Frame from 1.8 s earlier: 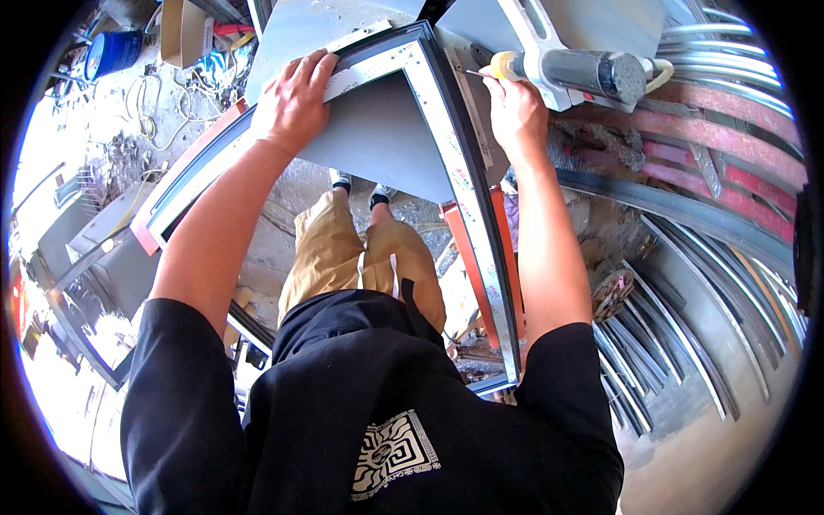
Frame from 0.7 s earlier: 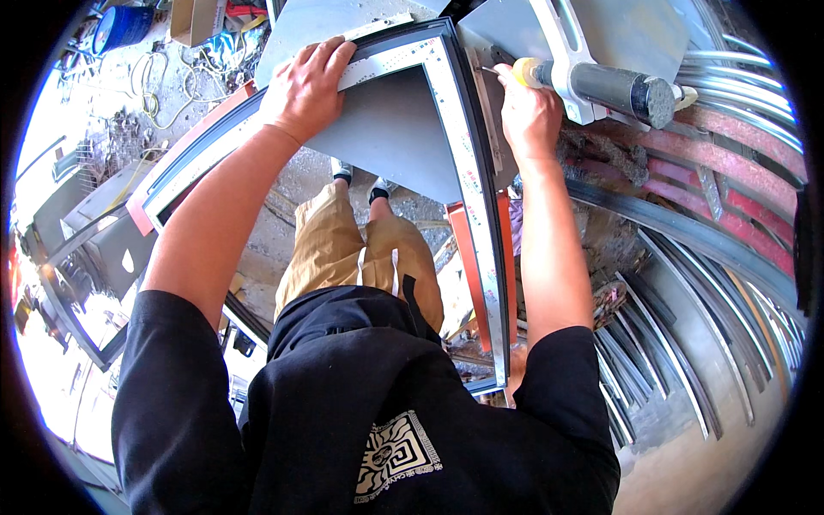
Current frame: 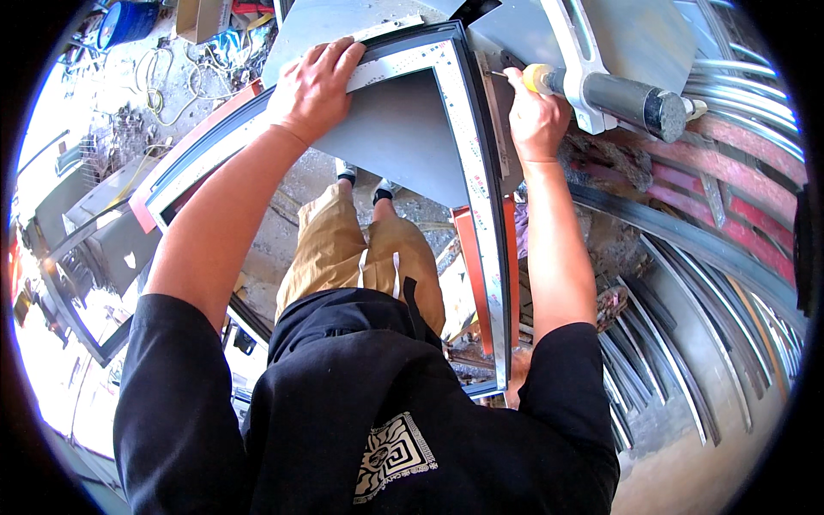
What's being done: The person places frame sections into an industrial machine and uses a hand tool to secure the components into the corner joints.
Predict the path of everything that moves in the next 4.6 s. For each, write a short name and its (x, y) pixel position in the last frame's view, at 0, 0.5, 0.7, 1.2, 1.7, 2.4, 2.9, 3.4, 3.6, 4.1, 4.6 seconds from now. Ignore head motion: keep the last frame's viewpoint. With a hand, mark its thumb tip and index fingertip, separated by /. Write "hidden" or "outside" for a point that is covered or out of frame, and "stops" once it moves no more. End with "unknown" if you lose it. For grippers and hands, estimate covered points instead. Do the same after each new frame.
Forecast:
right hand: (518, 85)/(507, 68) (521, 87)/(507, 63) (519, 90)/(507, 67) (512, 91)/(507, 73) (504, 89)/(503, 77) (497, 88)/(500, 87) (493, 90)/(495, 88) (512, 86)/(514, 81) (511, 86)/(512, 82) (511, 82)/(509, 76) (517, 81)/(510, 71)

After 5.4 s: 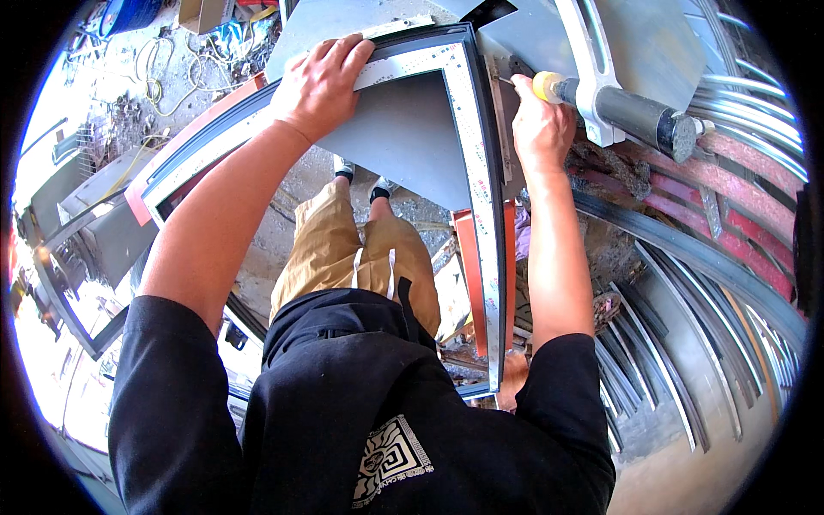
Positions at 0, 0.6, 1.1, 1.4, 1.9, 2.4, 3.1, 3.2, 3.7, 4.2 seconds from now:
small metal hex key: (505, 80) (500, 79) (501, 79) (500, 80) (503, 81) (522, 148) (513, 166) stops
right hand: (526, 92)/(516, 72) (509, 82)/(511, 77) (508, 80)/(512, 82) (507, 81)/(511, 82) (509, 82)/(514, 82) (532, 149)/(534, 146) (519, 167)/(524, 164) stops

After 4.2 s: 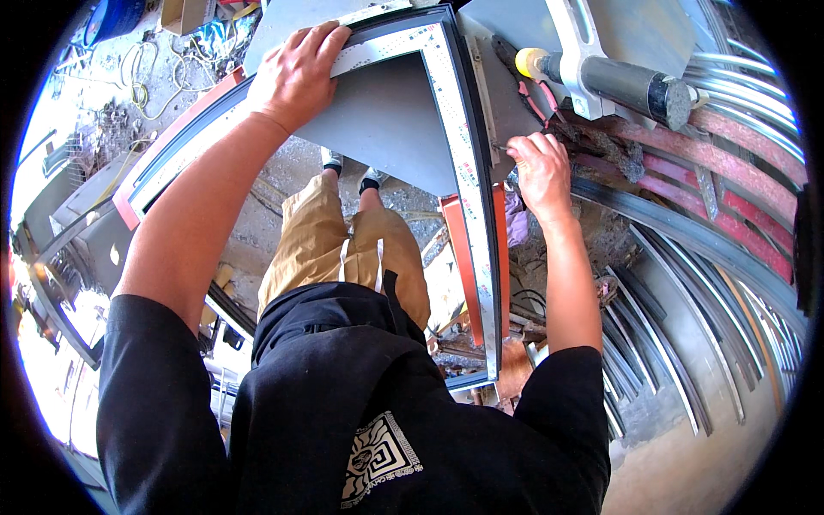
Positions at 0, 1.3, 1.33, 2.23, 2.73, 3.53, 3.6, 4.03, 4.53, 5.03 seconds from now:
small metal hex key: (502, 147) (499, 151) (499, 151) (517, 151) (403, 57) (342, 78) (348, 47) (341, 39) (322, 13) (355, 13)
left hand: (322, 67)/(346, 24) (321, 67)/(345, 22) (321, 67)/(345, 22) (323, 66)/(345, 22) (358, 72)/(348, 25) (346, 50)/(356, 35) (344, 49)/(353, 37) (341, 47)/(345, 46) (328, 20)/(339, 28) (335, 8)/(352, 6)
right hand: (510, 148)/(511, 143) (505, 152)/(508, 153) (505, 152)/(508, 153) (516, 155)/(517, 154) (406, 77)/(416, 67) (343, 78)/(349, 62) (349, 78)/(356, 61) (489, 66)/(513, 71) (476, 71)/(481, 81) (472, 72)/(477, 83)

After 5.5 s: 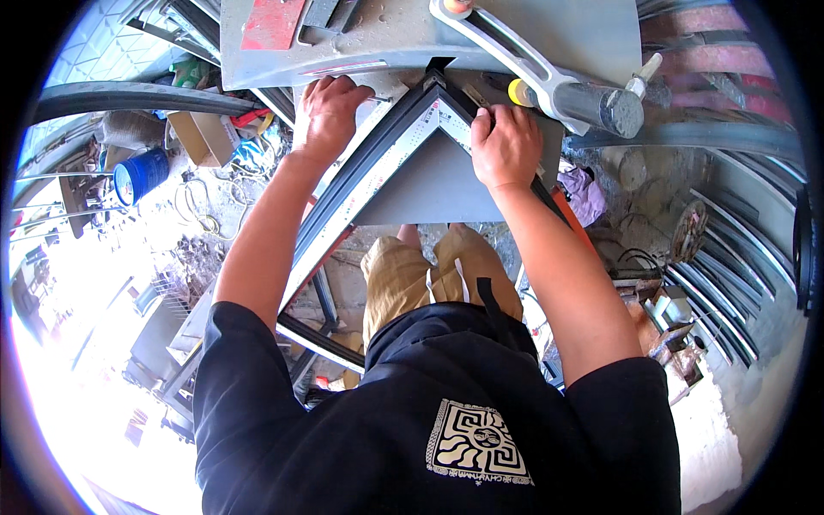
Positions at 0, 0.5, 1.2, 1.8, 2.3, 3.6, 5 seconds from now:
left hand: (349, 99)/(370, 90) (355, 99)/(373, 89) (357, 100)/(374, 88) (356, 107)/(374, 93) (355, 100)/(375, 88) (350, 113)/(370, 96) (361, 121)/(369, 108)

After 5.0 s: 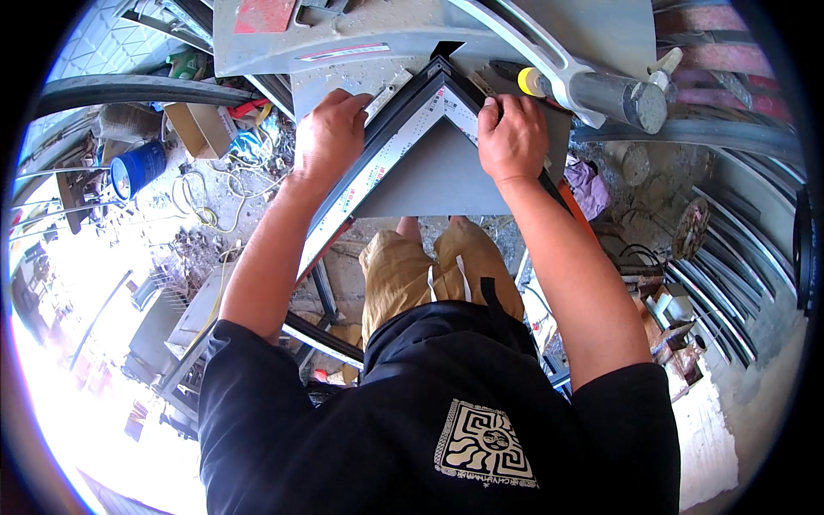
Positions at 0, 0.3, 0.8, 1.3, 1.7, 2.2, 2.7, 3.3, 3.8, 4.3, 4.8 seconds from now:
small metal hex key: hidden (374, 91) (405, 75) (414, 76) (332, 107) (434, 182) (424, 116) hidden hidden hidden (434, 114)
left hand: (360, 110)/(368, 96) (362, 104)/(370, 92) (386, 91)/(397, 79) (389, 95)/(404, 78) (331, 124)/(331, 108) (425, 192)/(429, 180) (430, 131)/(417, 102) (428, 129)/(413, 100) (421, 126)/(405, 99) (430, 126)/(414, 100) (442, 128)/(424, 104)

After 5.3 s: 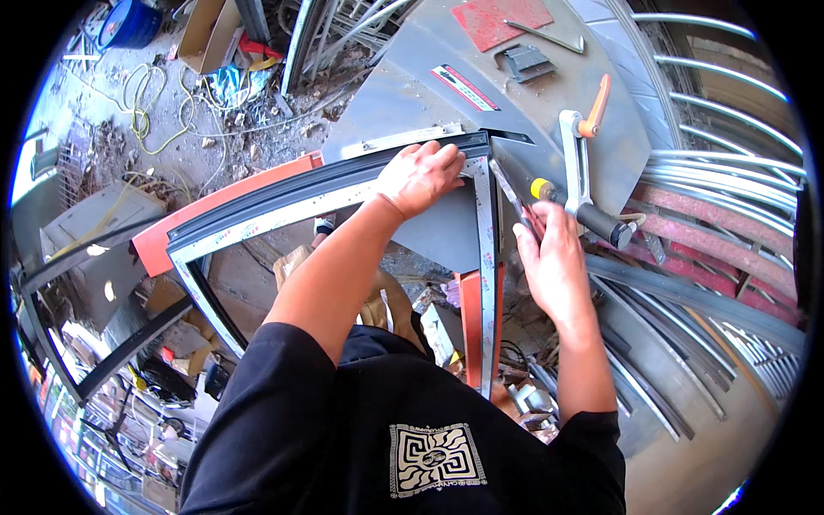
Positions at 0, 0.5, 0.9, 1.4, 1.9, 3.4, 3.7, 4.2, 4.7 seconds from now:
pliers with red and black handles: (519, 203) (450, 114) (444, 113) (456, 129) (461, 126) (528, 222) (525, 214) (528, 204) (528, 204)
right hand: (520, 230)/(537, 207) (475, 129)/(480, 123) (473, 131)/(480, 128) (478, 130)/(483, 128) (479, 135)/(488, 132) (516, 248)/(531, 230) (512, 227)/(530, 206) (480, 223)/(503, 203) (463, 221)/(493, 201)

